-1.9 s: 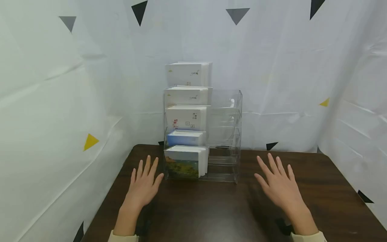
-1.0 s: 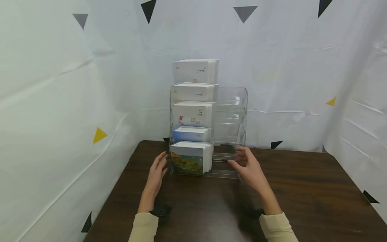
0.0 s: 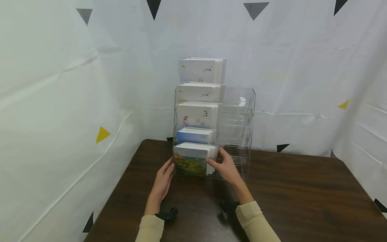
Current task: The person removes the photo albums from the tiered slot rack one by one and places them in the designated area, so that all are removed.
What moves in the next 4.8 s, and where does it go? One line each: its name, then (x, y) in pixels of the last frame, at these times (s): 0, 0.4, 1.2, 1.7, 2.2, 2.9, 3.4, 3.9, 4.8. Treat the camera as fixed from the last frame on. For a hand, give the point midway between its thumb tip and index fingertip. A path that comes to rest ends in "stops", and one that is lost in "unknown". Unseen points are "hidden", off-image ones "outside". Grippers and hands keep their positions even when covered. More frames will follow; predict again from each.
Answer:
photo album with green landscape painting cover: (194, 161) (195, 161) (194, 161) (195, 159) (206, 155) (252, 156) (288, 152) (280, 163) (271, 168)
right hand: (209, 153) (209, 155) (206, 155) (209, 154) (221, 157) (268, 153) (306, 144) (293, 152) (280, 160)

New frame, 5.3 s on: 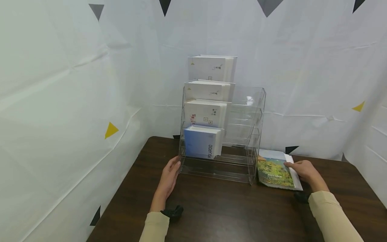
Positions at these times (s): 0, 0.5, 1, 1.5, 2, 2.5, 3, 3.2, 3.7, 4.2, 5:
blue Polaroid photo album: (203, 143) (203, 143) (203, 143) (203, 143) (203, 143) (203, 143) (202, 142) (203, 142) (202, 142) (204, 140) (227, 142)
right hand: (285, 166) (290, 158) (282, 147) (268, 142) (234, 142) (221, 136) (212, 139) (211, 139) (210, 142) (212, 141) (235, 146)

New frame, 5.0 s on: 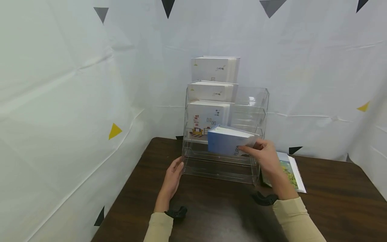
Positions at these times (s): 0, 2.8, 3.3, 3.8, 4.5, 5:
blue Polaroid photo album: (231, 142) hidden hidden (326, 177) stops

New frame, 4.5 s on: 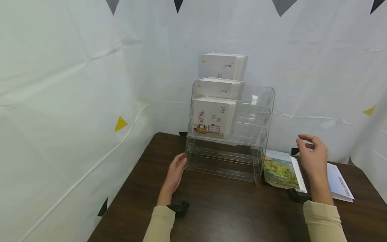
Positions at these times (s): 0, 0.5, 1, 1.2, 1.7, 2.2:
right hand: (296, 136) (259, 126) (240, 119) (235, 119) (231, 117) (225, 119)

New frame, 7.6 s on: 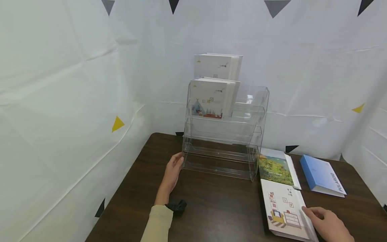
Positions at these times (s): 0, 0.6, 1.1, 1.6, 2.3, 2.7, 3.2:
white photo album with yellow armchair illustration: (287, 210) (273, 204) stops
right hand: (304, 205) (289, 175) (273, 138) (253, 114) (233, 99) (225, 100) unknown

